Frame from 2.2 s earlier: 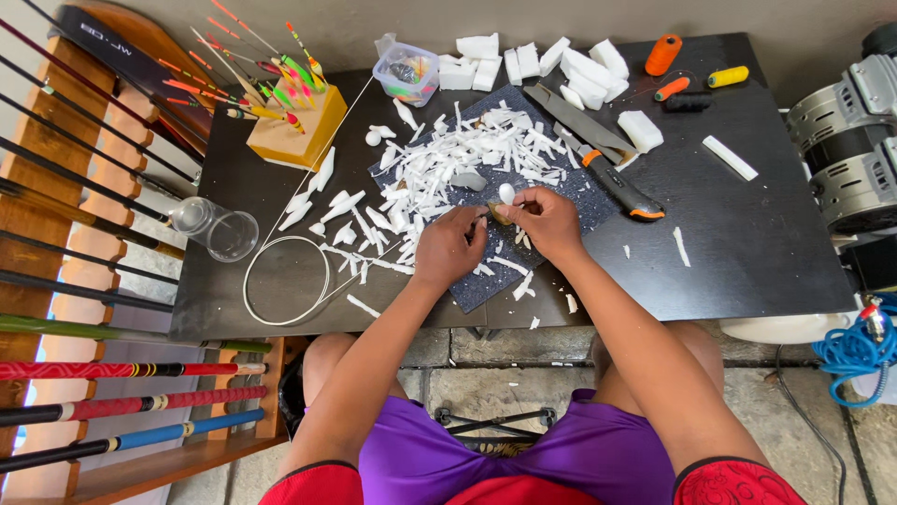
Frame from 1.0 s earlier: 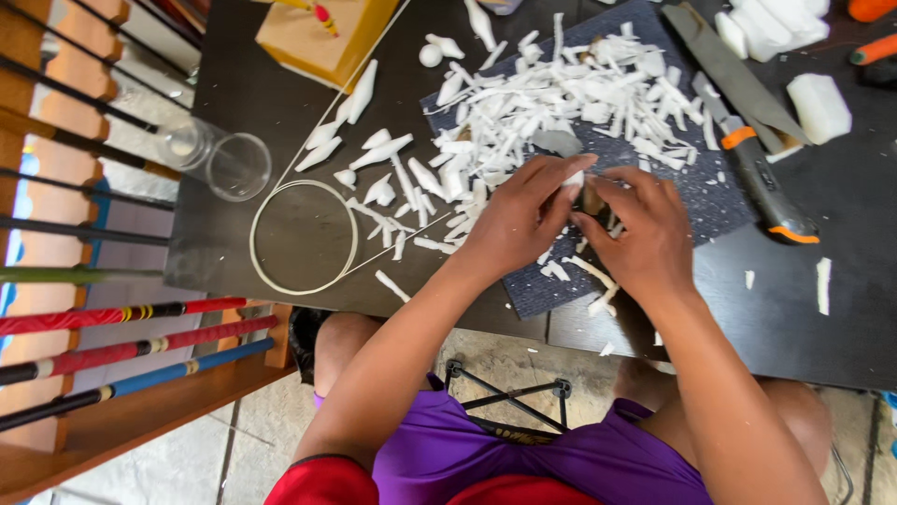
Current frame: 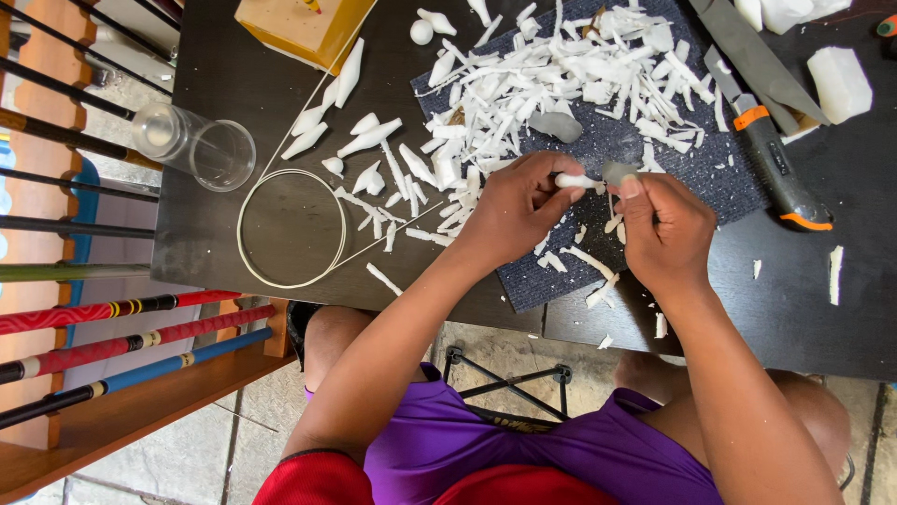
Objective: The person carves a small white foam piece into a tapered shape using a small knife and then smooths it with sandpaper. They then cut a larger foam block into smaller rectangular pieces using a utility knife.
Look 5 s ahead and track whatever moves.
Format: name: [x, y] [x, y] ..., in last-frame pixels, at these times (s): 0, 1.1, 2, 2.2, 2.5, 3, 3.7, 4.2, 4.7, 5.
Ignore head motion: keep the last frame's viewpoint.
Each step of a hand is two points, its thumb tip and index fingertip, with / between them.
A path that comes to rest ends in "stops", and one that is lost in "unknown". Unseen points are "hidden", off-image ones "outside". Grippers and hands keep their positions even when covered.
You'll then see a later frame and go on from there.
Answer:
small brown sandpaper scrap: [618, 174] [594, 169] [576, 177] [580, 173] [582, 174] [579, 175] [574, 178] [574, 176] [580, 176] [581, 177]
left hand: [574, 186]/[577, 167] [564, 201]/[568, 176] [559, 200]/[556, 185] [561, 200]/[558, 188] [559, 199]/[555, 189] [559, 201]/[556, 192] [559, 198]/[553, 193] [558, 199]/[552, 194] [560, 199]/[556, 193] [560, 200]/[559, 196]
right hand: [632, 176]/[616, 192] [602, 188]/[599, 169] [582, 198]/[574, 182] [594, 190]/[583, 177] [592, 192]/[582, 180] [592, 188]/[579, 180] [590, 189]/[576, 192] [589, 186]/[576, 186] stops

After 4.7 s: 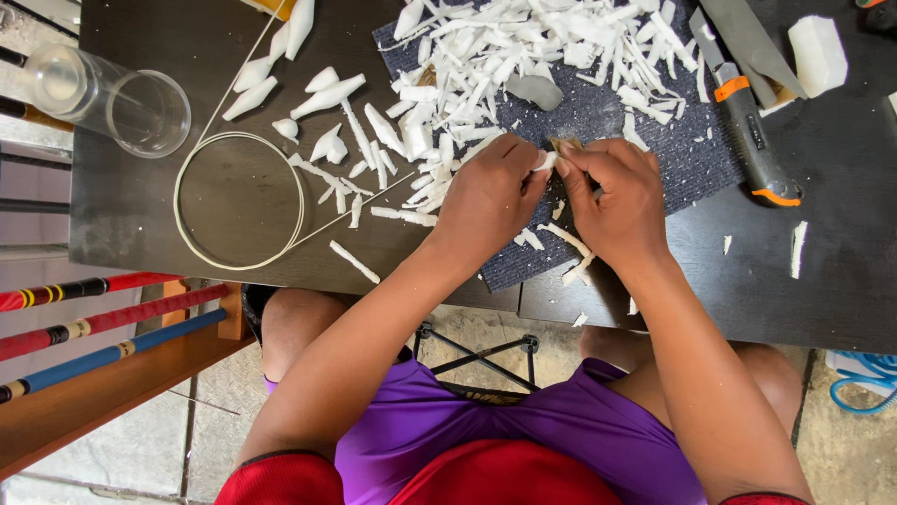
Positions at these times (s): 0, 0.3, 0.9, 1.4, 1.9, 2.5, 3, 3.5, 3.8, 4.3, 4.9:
small brown sandpaper scrap: [563, 144] [564, 146] [562, 146] [559, 150] [593, 130] [562, 132] [558, 140] [572, 130] [568, 135] [564, 137] [559, 143]
left hand: [541, 170]/[536, 164] [541, 171]/[540, 167] [540, 169]/[534, 176] [543, 169]/[537, 176] [543, 166]/[542, 151] [544, 162]/[532, 147] [547, 160]/[534, 154] [554, 159]/[530, 165] [554, 173]/[539, 143] [549, 170]/[540, 144] [548, 169]/[538, 154]
right hand: [562, 159]/[561, 155] [566, 158]/[560, 155] [565, 155]/[557, 162] [558, 158]/[549, 159] [603, 141]/[591, 125] [573, 151]/[559, 137] [567, 158]/[552, 146] [575, 155]/[571, 128] [567, 156]/[560, 137] [571, 155]/[557, 140] [566, 158]/[550, 148]

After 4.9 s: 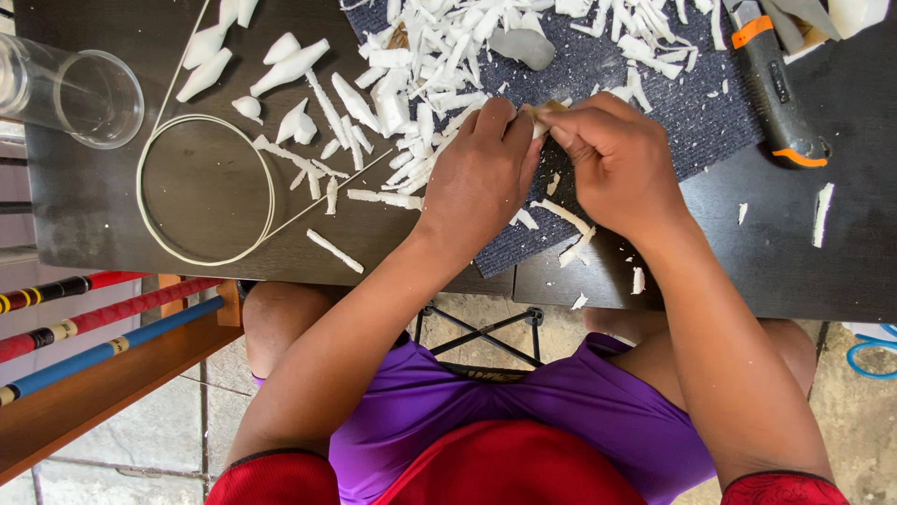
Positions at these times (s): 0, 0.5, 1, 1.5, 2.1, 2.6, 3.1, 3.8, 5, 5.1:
small tapered white foam piece: [537, 125] [549, 116] [539, 132] [531, 134] [539, 125] [519, 100] [458, 26] hidden [237, 35] [237, 35]
small brown sandpaper scrap: [549, 109] [589, 86] [558, 106] [538, 120] [557, 102] [561, 104] stops
left hand: [539, 139]/[528, 123] [552, 134]/[521, 140] [554, 149]/[525, 108] [540, 146]/[523, 138] [541, 138]/[525, 129] [532, 116]/[519, 97] [460, 76]/[431, 18] [243, 42]/[228, 41] [105, 64]/outside [162, 86]/outside
right hand: [558, 126]/[539, 116] [601, 119]/[595, 89] [574, 127]/[558, 114] [578, 135]/[548, 132] [587, 121]/[561, 116] [570, 130]/[569, 108] [573, 152]/[568, 124] [573, 156]/[569, 131] [572, 156]/[570, 128] [577, 155]/[581, 123]

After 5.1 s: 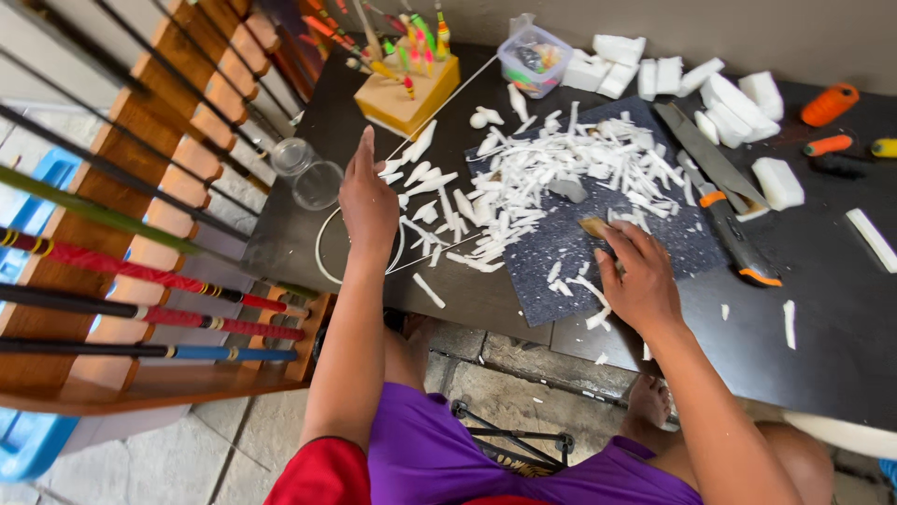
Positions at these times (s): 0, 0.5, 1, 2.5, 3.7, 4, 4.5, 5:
small brown sandpaper scrap: [594, 227] [600, 209] stops
orange and black utility knife: [726, 222] [661, 159] [725, 180] [795, 195] [796, 185] [761, 191] [716, 204] [669, 238]
long white foam block: [739, 104] [739, 104] [739, 104] [860, 21] [813, 105] [684, 204] [667, 205] [614, 200]
left hand: [377, 179]/[366, 130] [460, 204]/[484, 188] [577, 167]/[611, 161] [804, 77]/outside [764, 145]/[752, 101] [660, 194]/[647, 172] [655, 214]/[635, 181] [605, 218]/[585, 177]
right hand: [599, 249]/[601, 230] [663, 186]/[685, 154] [757, 182]/[741, 158] [823, 183]/[807, 174] [802, 184]/[794, 161] [771, 190]/[760, 173] [728, 210]/[729, 176] [677, 242]/[652, 212]

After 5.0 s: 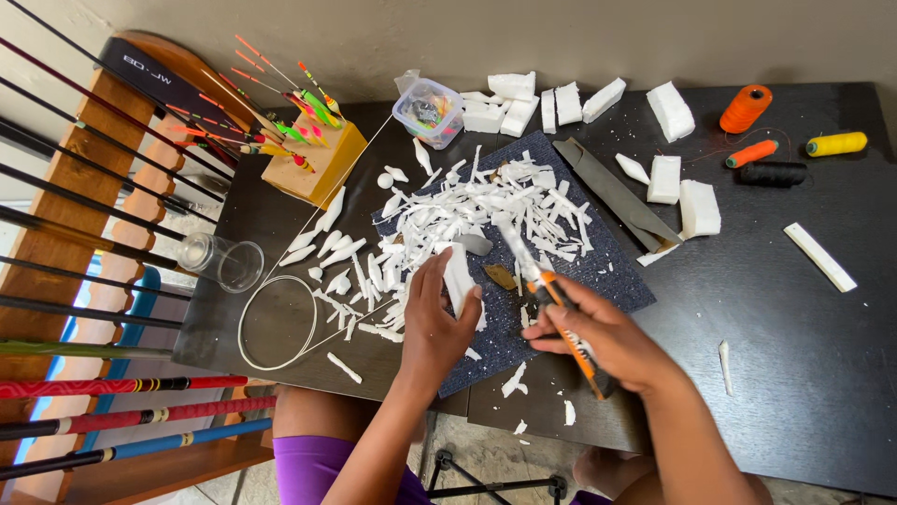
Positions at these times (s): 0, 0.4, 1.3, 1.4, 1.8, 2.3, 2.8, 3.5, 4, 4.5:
orange and black utility knife: [556, 302] [533, 271] [534, 267] [538, 265] [539, 271] [528, 282] [506, 330] [485, 324] [480, 319] [474, 312]
long white foam block: [461, 285] [461, 292] [469, 296] [469, 296] [472, 295] [472, 299] [470, 304] [465, 302] [463, 300] [459, 291]
left hand: [477, 292]/[449, 252] [478, 303]/[454, 264] [486, 306]/[466, 265] [485, 304]/[466, 266] [480, 302]/[464, 268] [468, 298]/[464, 269] [464, 294]/[462, 276] [456, 284]/[456, 280] stops
right hand: [552, 313]/[536, 274] [529, 268]/[529, 235] [533, 269]/[529, 239] [538, 265]/[535, 234] [536, 275]/[533, 244] [527, 290]/[530, 258] [508, 346]/[511, 305] [483, 339]/[485, 295] [482, 349]/[488, 302] [481, 326]/[483, 291]

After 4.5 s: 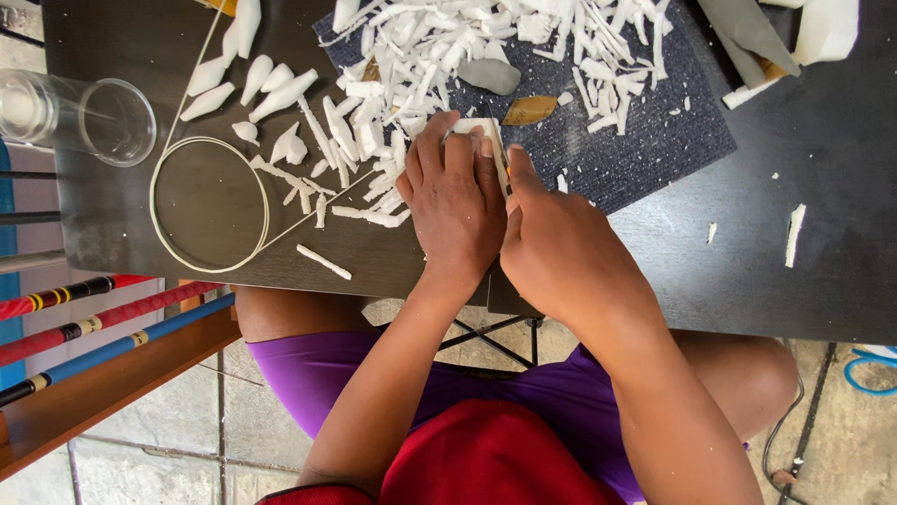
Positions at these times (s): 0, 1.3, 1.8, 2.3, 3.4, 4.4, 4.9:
orange and black utility knife: [509, 189] [518, 212] [520, 218] [525, 240] [547, 302] [547, 276] [525, 274]
long white foam block: [484, 157] [490, 171] [491, 172] [492, 175] [493, 180] [485, 185] [475, 187]
left hand: [483, 143]/[472, 148] [479, 147]/[472, 151] [478, 147]/[469, 151] [477, 149]/[467, 148] [478, 153]/[469, 139] [459, 170]/[480, 138] [450, 173]/[466, 154]
right hand: [527, 214]/[515, 154] [531, 253]/[525, 190] [533, 267]/[528, 204] [538, 286]/[531, 216] [552, 340]/[556, 275] [547, 304]/[550, 244] [517, 301]/[534, 236]

